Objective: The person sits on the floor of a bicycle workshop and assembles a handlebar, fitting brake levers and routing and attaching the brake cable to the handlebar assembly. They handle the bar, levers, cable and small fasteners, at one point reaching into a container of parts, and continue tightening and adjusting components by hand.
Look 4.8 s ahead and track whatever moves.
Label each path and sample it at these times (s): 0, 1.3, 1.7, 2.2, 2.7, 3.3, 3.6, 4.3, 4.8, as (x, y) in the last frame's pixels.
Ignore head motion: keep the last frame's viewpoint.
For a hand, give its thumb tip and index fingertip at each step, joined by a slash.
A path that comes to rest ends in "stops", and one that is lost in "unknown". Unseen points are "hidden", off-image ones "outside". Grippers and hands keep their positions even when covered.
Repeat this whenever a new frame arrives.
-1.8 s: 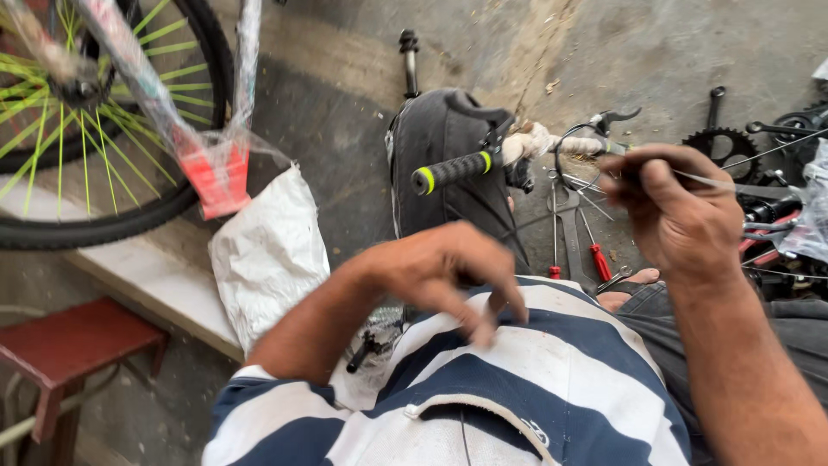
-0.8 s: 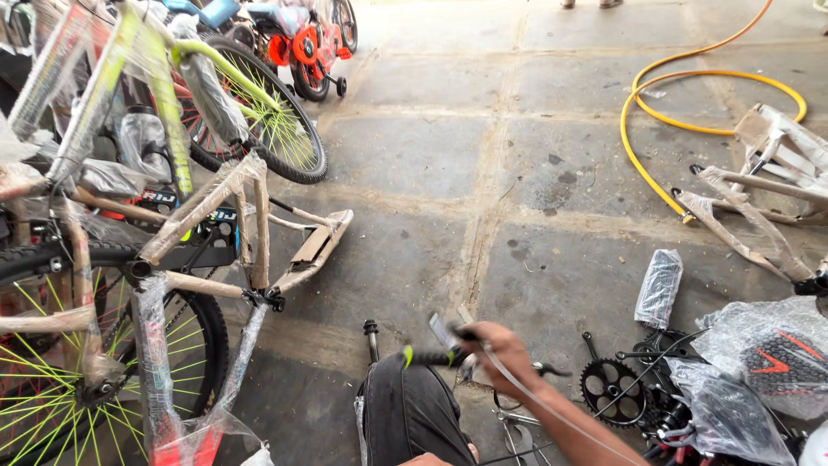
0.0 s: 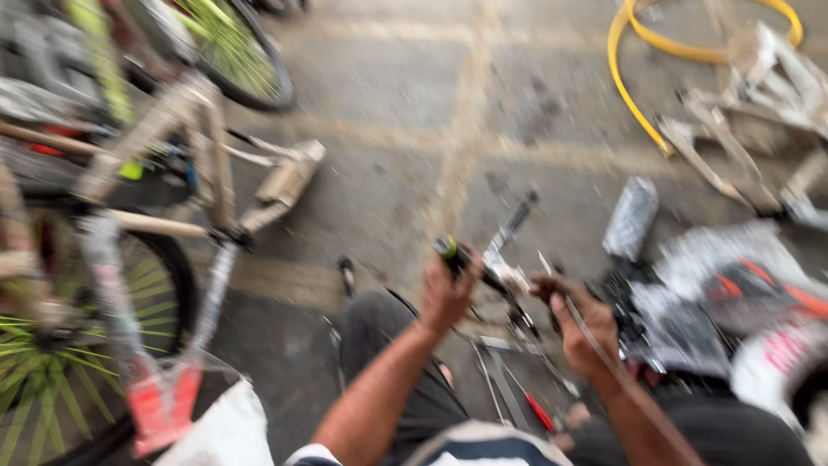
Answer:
handlebar with black-green grips and brake levers: (498, 276) (509, 270) (513, 266) (482, 286) (487, 296) (496, 286) (512, 277) (533, 260) (538, 265)
brake cable with black housing: (569, 308) (569, 312) (565, 306) (475, 343) (451, 353) (474, 350) (501, 327) (523, 338) (530, 324)
left hand: (480, 260)/(470, 255) (508, 253)/(485, 244) (514, 245)/(492, 237) (439, 265)/(440, 247) (439, 271)/(439, 257) (461, 254)/(458, 245) (485, 233)/(473, 224) (539, 203)/(500, 206) (551, 199)/(509, 200)
right hand: (550, 297)/(534, 280) (547, 298)/(547, 295) (538, 302)/(546, 281) (485, 312)/(472, 303) (459, 326)/(454, 311) (477, 314)/(473, 300) (501, 324)/(499, 323) (502, 344)/(511, 335) (502, 326)/(509, 314)

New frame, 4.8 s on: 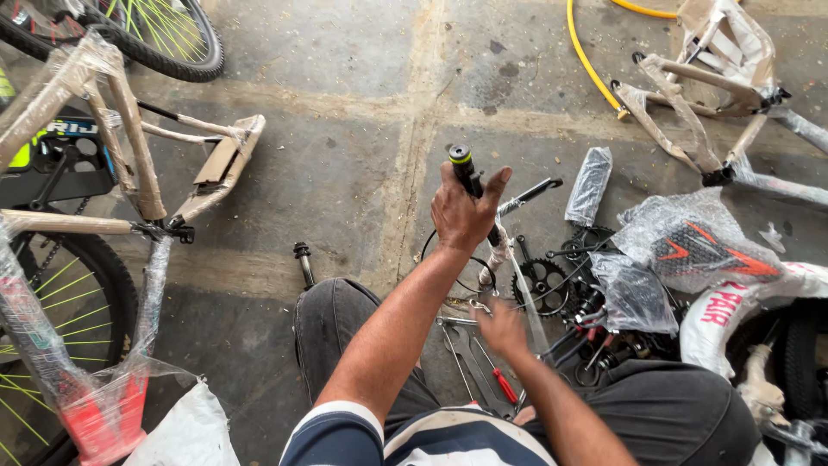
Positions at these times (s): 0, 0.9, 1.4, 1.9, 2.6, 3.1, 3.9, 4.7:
brake cable with black housing: (492, 300) (476, 288) (473, 288) (483, 291) (481, 295) (482, 295) (439, 250) (482, 288)
left hand: (509, 173)/(465, 175) (508, 175)/(467, 176) (510, 175)/(468, 175) (515, 178)/(471, 179) (516, 183)/(475, 183) (519, 183)/(476, 183) (528, 185)/(482, 183) (511, 174)/(475, 178)
right hand: (464, 304)/(471, 291) (508, 237)/(495, 231) (481, 270)/(473, 265) (508, 238)/(506, 229) (519, 247)/(515, 239) (513, 251)/(516, 239) (510, 243)/(522, 236) (514, 242)/(519, 237)

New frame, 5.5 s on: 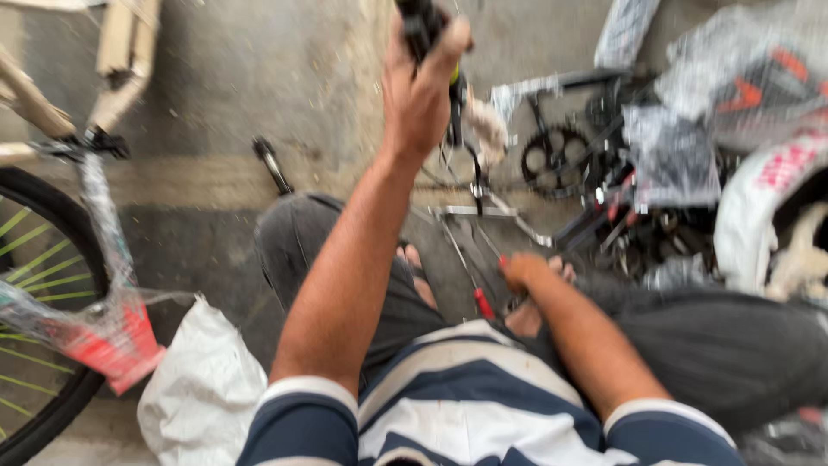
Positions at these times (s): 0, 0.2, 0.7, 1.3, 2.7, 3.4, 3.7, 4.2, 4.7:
handlebar with black-green grips and brake levers: (479, 123) (469, 110) (470, 115) (485, 125) (491, 119) (495, 126) (489, 125) (492, 125) (493, 117)
brake cable with black housing: (434, 171) (426, 167) (452, 188) (460, 197) (456, 193) stops
red-handled screwdriver: (503, 263) (505, 257) (536, 183) (533, 176) (539, 160) (542, 162) (535, 165) (537, 161) (498, 231)
left hand: (456, 38)/(449, 37) (451, 27)/(441, 14) (486, 33)/(481, 27) (513, 37)/(505, 32) (513, 19)/(503, 24) (519, 18)/(507, 27) (506, 20)/(498, 28) (502, 25)/(495, 32) (489, 9)/(473, 22)
right hand: (504, 284)/(499, 269) (509, 285)/(500, 266) (547, 201)/(539, 172) (547, 189)/(545, 165) (558, 177)/(546, 150) (570, 183)/(548, 159) (555, 183)/(539, 159) (557, 183)/(536, 163) (485, 237)/(494, 227)

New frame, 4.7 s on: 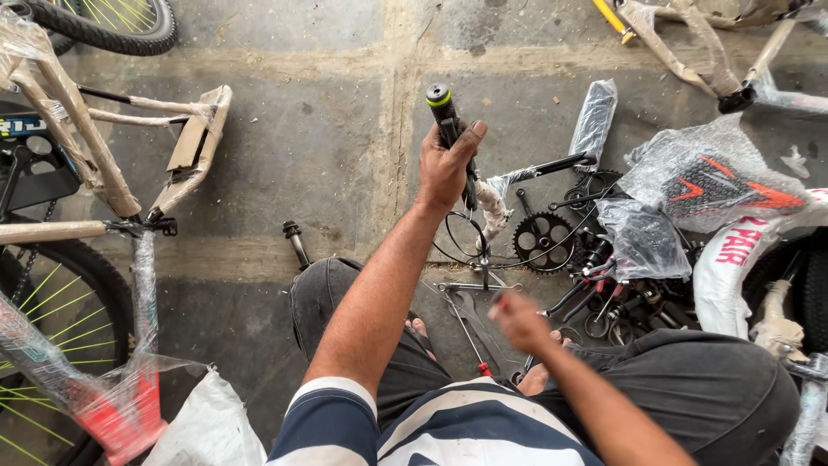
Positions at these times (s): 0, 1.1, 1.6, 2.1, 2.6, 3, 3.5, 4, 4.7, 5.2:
handlebar with black-green grips and brake levers: (488, 201) (497, 205) (496, 207) (518, 231) (427, 235) (396, 287) (411, 304) stops
brake cable with black housing: (459, 259) (458, 263) (461, 264) (454, 266) (402, 283) (522, 195) (454, 303) (392, 235) (419, 265) (445, 295)
red-handled screwdriver: (498, 300) (479, 363) stops
left hand: (481, 129)/(470, 137) (508, 151)/(471, 125) (500, 142)/(461, 138) (493, 166)/(490, 141) (373, 195)/(358, 198) (338, 308)/(344, 294) (413, 314)/(421, 316) (310, 181)/(327, 164) (370, 183)/(389, 177) (418, 210)/(435, 206)
right hand: (487, 307)/(495, 298) (491, 232)/(488, 226) (489, 239)/(486, 231) (508, 245)/(505, 235) (740, 264)/(760, 257) (628, 229)/(619, 232) (482, 273)/(472, 260) (634, 254)/(629, 241) (589, 299)/(580, 295) (492, 375)/(486, 362)

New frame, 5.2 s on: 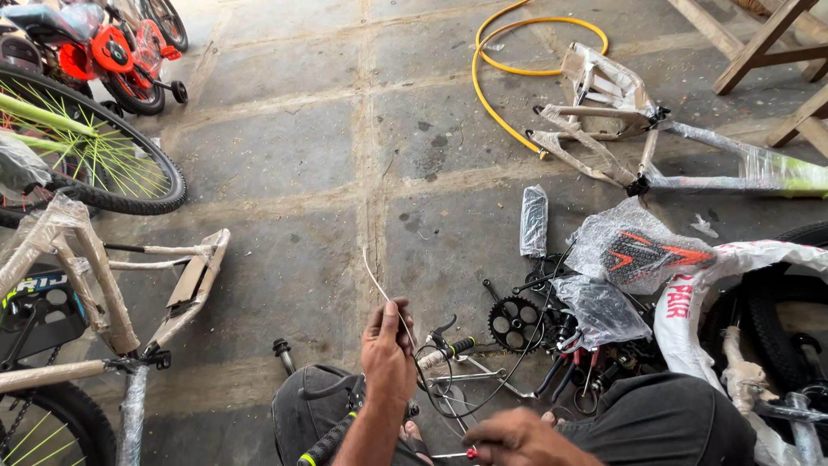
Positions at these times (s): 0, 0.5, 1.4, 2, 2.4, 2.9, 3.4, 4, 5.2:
brake cable with black housing: (424, 382) (456, 405) (481, 393) (460, 379) (466, 352) (485, 350) (490, 344) (490, 341) (480, 349)
left hand: (389, 307)/(404, 303) (464, 382)/(463, 352) (476, 407)/(482, 394) (400, 327)/(416, 315) (397, 294)/(421, 291) (451, 324)/(469, 315) (452, 336)/(446, 350) (454, 340)/(453, 328) (448, 345)/(447, 339)
right hand: (481, 458)/(474, 447) (505, 390)/(500, 361) (487, 384)/(483, 379) (492, 410)/(479, 389) (509, 364)/(498, 353) (505, 361)/(493, 350) (519, 364)/(509, 353) (532, 354)/(523, 339) (514, 355)/(505, 340)

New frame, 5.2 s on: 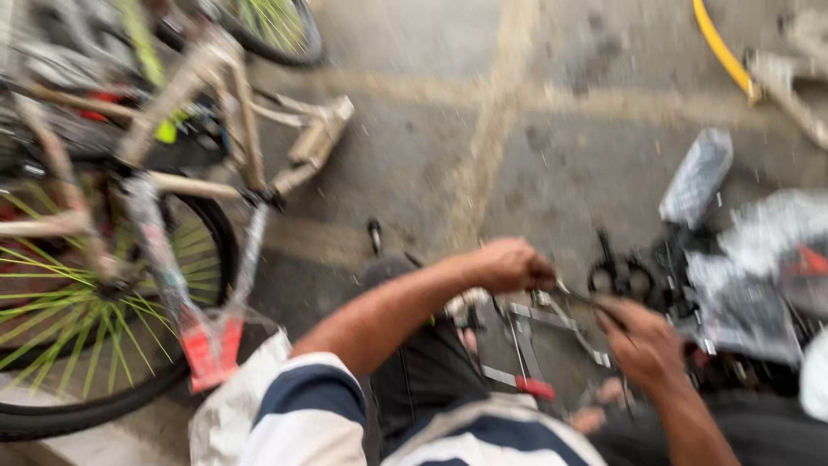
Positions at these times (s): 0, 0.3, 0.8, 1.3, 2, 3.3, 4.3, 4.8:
brake cable with black housing: (576, 296) (571, 288) (557, 269) (523, 285) (497, 295) (491, 301) (769, 283) (516, 289)
left hand: (541, 279)/(541, 273) (534, 275)/(531, 269) (505, 291)/(504, 285) (489, 281)/(488, 278) (456, 287)/(457, 284) (497, 301)/(487, 300) (493, 278)/(496, 276) (511, 278)/(517, 289)
right hand: (613, 316)/(609, 298) (605, 305)/(599, 292) (591, 283)/(586, 274) (542, 288)/(537, 278) (484, 303)/(474, 298) (467, 302)/(459, 293) (809, 339)/(812, 303) (526, 291)/(539, 295)

